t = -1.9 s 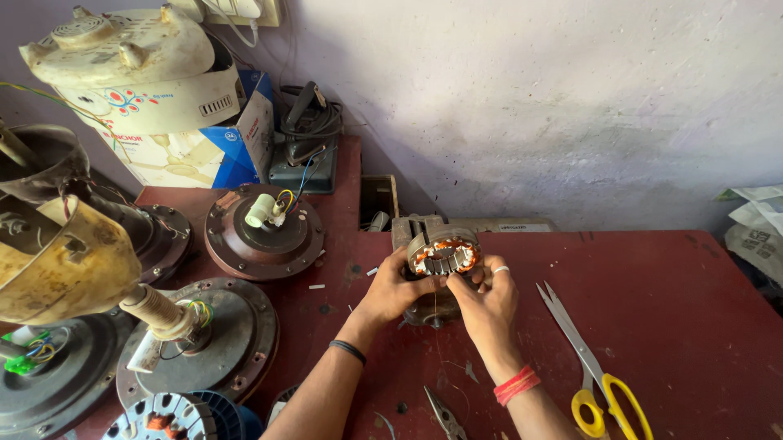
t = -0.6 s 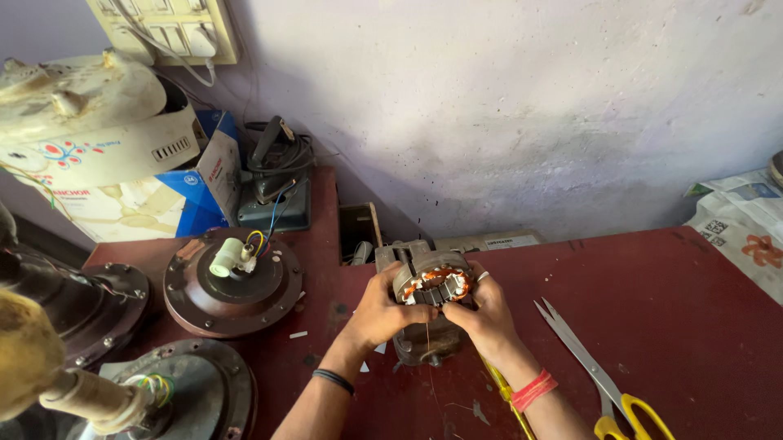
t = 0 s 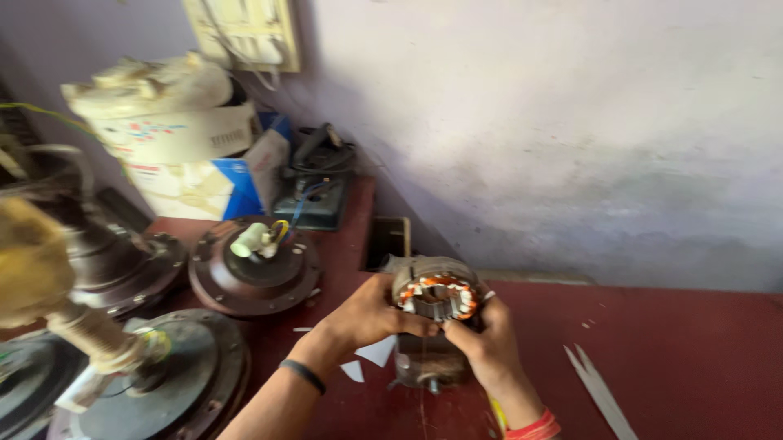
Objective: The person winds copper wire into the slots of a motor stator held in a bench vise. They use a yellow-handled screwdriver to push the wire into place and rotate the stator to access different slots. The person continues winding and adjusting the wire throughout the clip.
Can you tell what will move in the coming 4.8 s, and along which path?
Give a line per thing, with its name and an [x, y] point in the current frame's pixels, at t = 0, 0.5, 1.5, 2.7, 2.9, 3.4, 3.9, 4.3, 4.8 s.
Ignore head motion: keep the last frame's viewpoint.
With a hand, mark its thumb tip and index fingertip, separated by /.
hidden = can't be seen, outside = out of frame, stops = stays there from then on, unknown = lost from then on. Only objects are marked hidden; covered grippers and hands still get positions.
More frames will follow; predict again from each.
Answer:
thin copper wire strand: [423, 367] [414, 371] [417, 354] [419, 332] [435, 342] [422, 353] [422, 324] [436, 305] [423, 311]
left hand: [433, 331]/[441, 298] [430, 324]/[427, 301] [426, 322]/[424, 297] [423, 315]/[421, 288] [430, 318]/[424, 288] [435, 329]/[426, 291] [425, 343]/[414, 361] [426, 313]/[425, 350] [428, 315]/[426, 351]
right hand: [448, 318]/[444, 285] [441, 315]/[439, 283] [438, 319]/[436, 288] [418, 356]/[412, 348] [454, 381]/[455, 376] [437, 306]/[441, 293] [435, 301]/[435, 287] [455, 296]/[464, 289] [438, 303]/[444, 282]

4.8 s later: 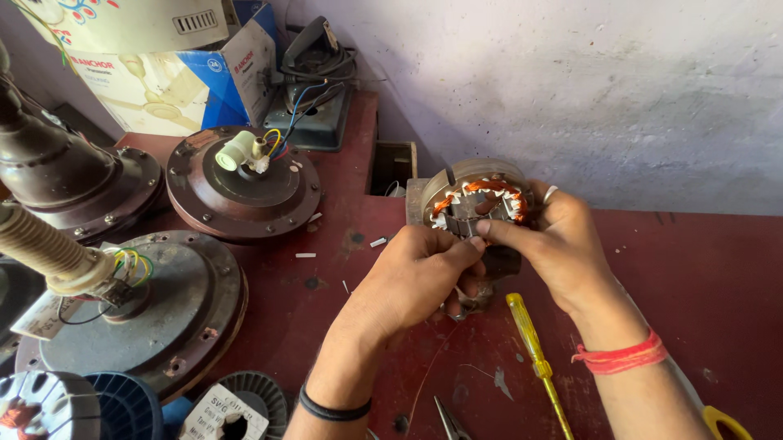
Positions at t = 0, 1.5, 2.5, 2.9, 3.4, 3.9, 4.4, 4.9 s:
thin copper wire strand: [471, 232] [468, 229] [456, 250] [456, 257] [454, 263] [454, 267] [465, 257] [459, 246]
left hand: [478, 237]/[474, 280] [472, 234]/[472, 288] [467, 256]/[462, 307] [453, 275]/[451, 323] [445, 303]/[440, 344] [455, 304]/[441, 344] [465, 267]/[450, 290] [450, 252]/[423, 224]
right hand: [485, 225]/[490, 201] [487, 242]/[475, 210] [481, 258]/[465, 215] [478, 259]/[462, 211] [479, 256]/[463, 212] [474, 253]/[462, 215] [470, 255]/[464, 222] [477, 253]/[466, 217]

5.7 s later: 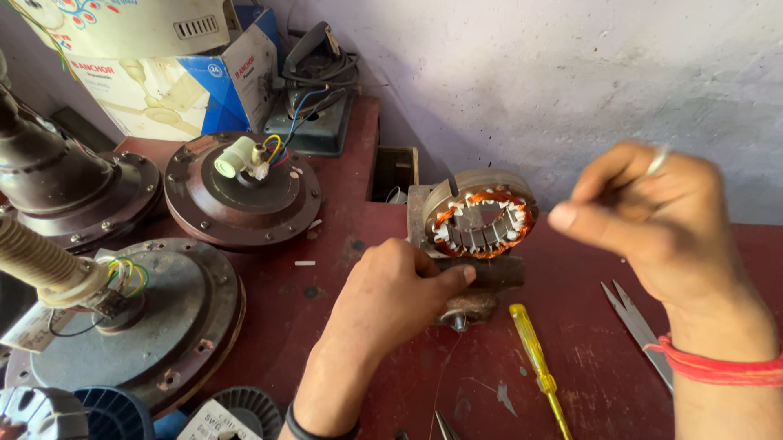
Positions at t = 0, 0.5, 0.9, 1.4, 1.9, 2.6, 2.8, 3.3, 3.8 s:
thin copper wire strand: [508, 248] [467, 284] [473, 288] [470, 267] [475, 257] [483, 240] [482, 238] [468, 266] [469, 255]
left hand: [471, 276]/[427, 296] [486, 332]/[448, 353] [476, 338]/[453, 372] [471, 283]/[468, 318] [469, 274]/[470, 314] [477, 238]/[489, 281] [478, 234]/[492, 280] [463, 278]/[457, 317] [463, 262]/[463, 306]
right hand: [553, 218]/[562, 206] [482, 302]/[458, 275] [485, 303]/[481, 281] [487, 294]/[473, 287] [497, 270]/[494, 263] [510, 228]/[487, 225] [504, 246]/[483, 224] [488, 263]/[474, 220] [490, 265]/[474, 222]

